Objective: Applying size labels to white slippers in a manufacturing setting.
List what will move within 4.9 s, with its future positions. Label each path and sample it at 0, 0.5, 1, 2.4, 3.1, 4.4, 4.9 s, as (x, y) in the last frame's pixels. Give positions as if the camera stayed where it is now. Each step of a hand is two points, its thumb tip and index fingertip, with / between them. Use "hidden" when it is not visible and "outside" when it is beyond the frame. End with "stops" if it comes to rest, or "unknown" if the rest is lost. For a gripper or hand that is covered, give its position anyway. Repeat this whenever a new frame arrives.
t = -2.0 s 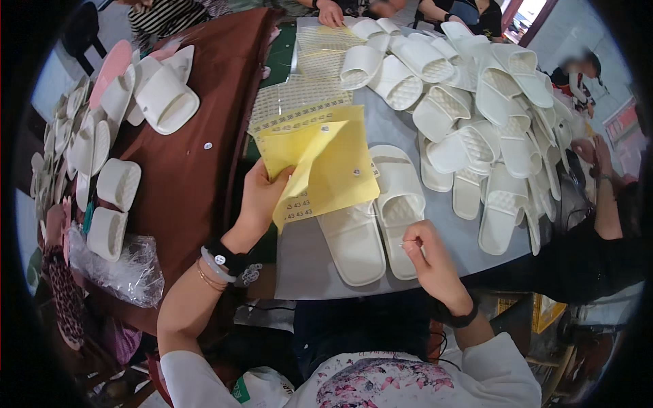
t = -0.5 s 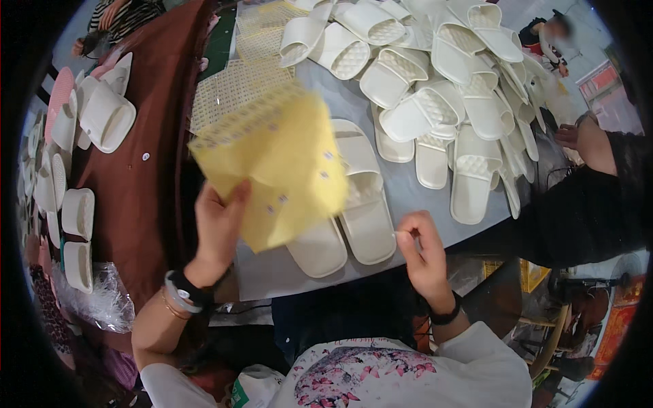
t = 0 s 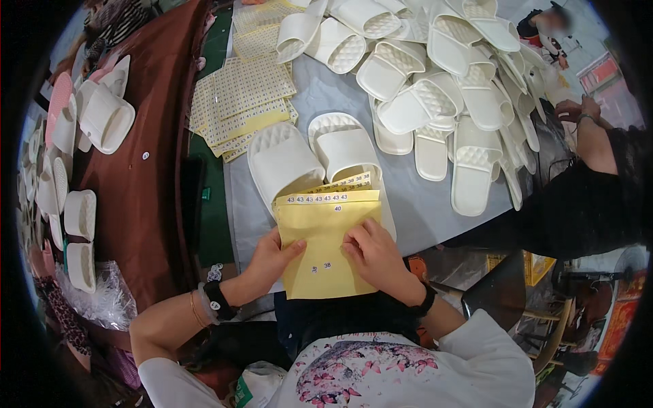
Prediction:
yellow size label sheets: (326, 243) (329, 242) (332, 242) (331, 248) (235, 142) hidden (260, 148)
left hand: (303, 242)/(306, 232) (305, 241)/(304, 229) (302, 242)/(303, 230) (304, 243)/(306, 230) (217, 159)/(223, 139) unknown
right hand: (348, 246)/(353, 241) (345, 241)/(349, 233) (368, 224)/(370, 210) (391, 238)/(394, 231) (372, 207)/(373, 200) unknown

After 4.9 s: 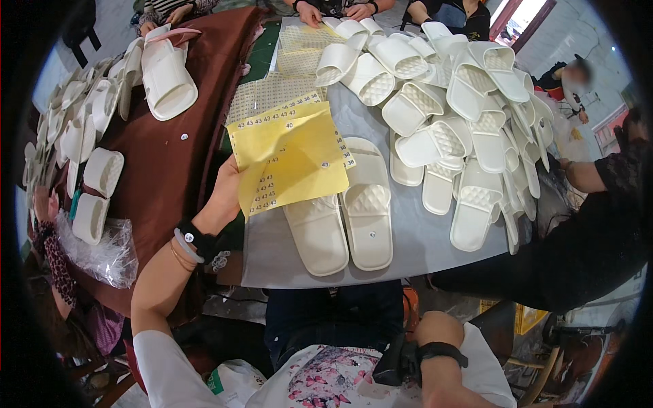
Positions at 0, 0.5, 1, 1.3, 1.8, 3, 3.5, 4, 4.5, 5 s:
yellow size label sheets: (290, 156) (282, 152) (252, 132) (254, 135) (272, 140) (320, 175) (339, 127) (307, 172) (224, 107) (133, 129)
white slipper: (316, 219) (316, 219) (336, 202) (483, 70) (480, 61) hidden hidden hidden (491, 63) (491, 63)
white slipper: (366, 202) (367, 195) (381, 171) (533, 79) (520, 81) hidden hidden hidden hidden hidden
white slipper: (90, 218) (90, 218) (90, 218) (90, 218) (90, 218) (90, 218) (97, 223) (72, 201) (341, 72) (314, 249)
white slipper: (103, 171) (103, 171) (103, 171) (103, 171) (103, 171) (85, 178) (106, 184) (88, 185) (357, 246) (361, 213)
left hand: (260, 161)/(266, 150) (253, 150)/(265, 141) (228, 143)/(240, 132) (232, 144)/(244, 136) (251, 152)/(258, 139) (293, 165)/(297, 158) (307, 172)/(312, 161) (290, 153)/(292, 138) (207, 131)/(204, 115) (120, 178)/(122, 160)

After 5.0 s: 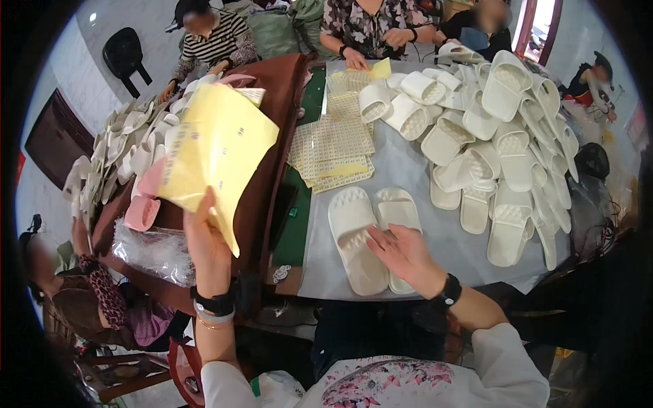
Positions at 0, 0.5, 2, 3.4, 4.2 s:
yellow size label sheets: (216, 158) (328, 217) (362, 210) (367, 222) (370, 236)
white slipper: (399, 224) (411, 259) stops
left hand: (205, 194)/(204, 181) (309, 246)/(312, 231) (338, 209)/(340, 194) (342, 218)/(344, 206) (349, 231)/(352, 221)
right hand: (392, 228)/(386, 231) (406, 254)/(404, 247) (541, 230)/(541, 225) (526, 256)/(520, 246) (507, 242)/(498, 233)

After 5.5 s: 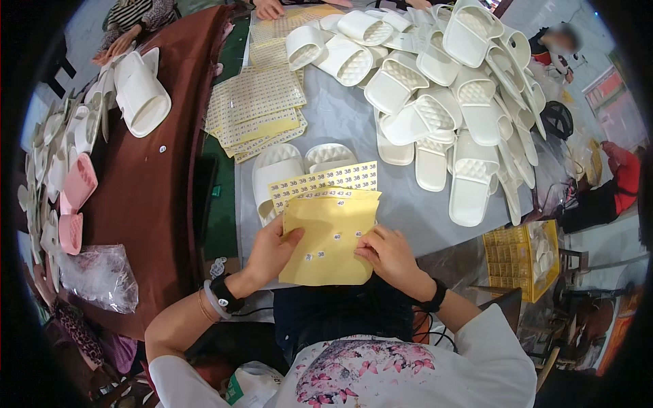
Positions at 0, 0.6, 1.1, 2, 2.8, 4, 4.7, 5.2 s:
yellow size label sheets: (329, 233) (320, 220) (311, 208) (303, 202) (302, 189) (312, 203) (321, 227) (329, 227)
left hand: (301, 231)/(305, 217) (292, 218)/(293, 205) (280, 208)/(279, 192) (269, 198)/(270, 183) (270, 199)/(277, 183) (280, 225)/(288, 221) (292, 225)/(296, 212) (297, 231)/(302, 217)
right hand: (360, 252)/(365, 248) (354, 236)/(357, 229) (374, 234)/(377, 230) (355, 235)/(355, 225) (354, 229)/(354, 224) (365, 238)/(359, 229) (357, 243)/(357, 220) (359, 241)/(363, 208)

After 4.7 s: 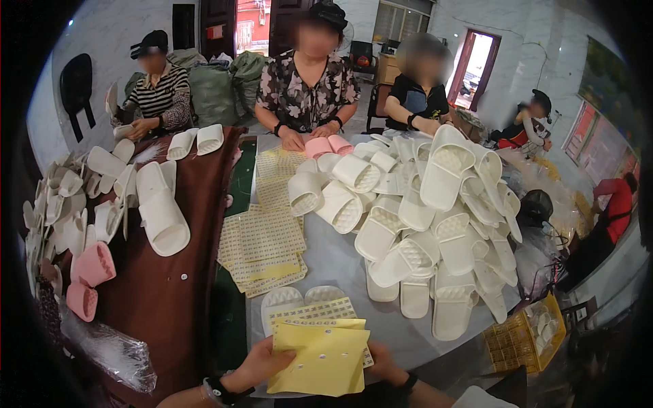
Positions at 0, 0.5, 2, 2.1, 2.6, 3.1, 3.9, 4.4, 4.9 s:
yellow size label sheets: (319, 354) (326, 354) (307, 343) (308, 341) (307, 346) (312, 352) (312, 352) (269, 304) (232, 288)
white slipper: (324, 296) (324, 296) (324, 296) (324, 296) (324, 296) (324, 296) (324, 296) (324, 296) (334, 324)
left hand: (295, 352)/(299, 342) (300, 356)/(304, 345) (279, 350)/(279, 337) (283, 348)/(285, 336) (286, 348)/(285, 338) (288, 348)/(291, 337) (288, 351)/(288, 339) (246, 314)/(245, 300) (212, 291)/(227, 278)
right hand: (351, 363)/(350, 346) (352, 361)/(355, 336) (348, 360)/(345, 349) (349, 358)/(344, 347) (349, 359)/(345, 348) (351, 355)/(347, 344) (352, 355)/(349, 344) (348, 352)/(346, 348) (309, 350)/(327, 336)

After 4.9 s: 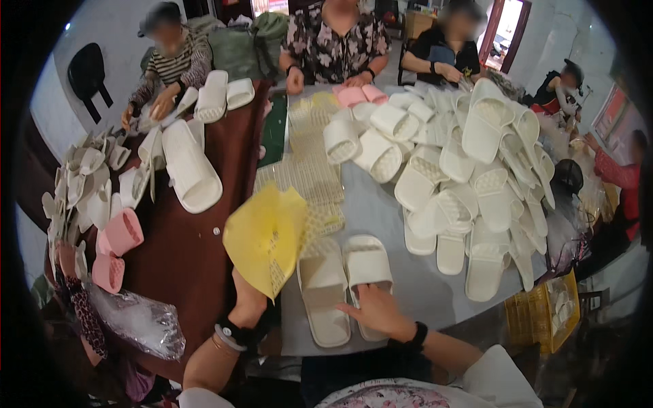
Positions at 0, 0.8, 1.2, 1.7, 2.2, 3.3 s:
yellow size label sheets: (267, 240) (299, 249) (325, 274) (339, 280) (336, 298) (314, 296)
white slipper: (323, 291) (382, 206) (385, 131) (367, 158) stops
white slipper: (369, 277) (426, 184) (421, 121) (404, 127) (415, 127) (415, 127)
white slipper: (191, 167) (191, 167) (191, 167) (191, 167) (192, 171) (411, 222)
white slipper: (197, 133) (197, 133) (197, 133) (197, 133) (197, 133) (398, 299)
left hand: (246, 245)/(262, 230) (278, 257)/(277, 241) (301, 273)/(301, 262) (318, 279)/(319, 263) (327, 287)/(335, 269) (284, 283)/(293, 262)
right hand: (343, 305)/(362, 290) (406, 201)/(416, 213) (401, 124)/(409, 131) (385, 150)/(394, 146) (201, 176)/(196, 146) (434, 227)/(421, 222)

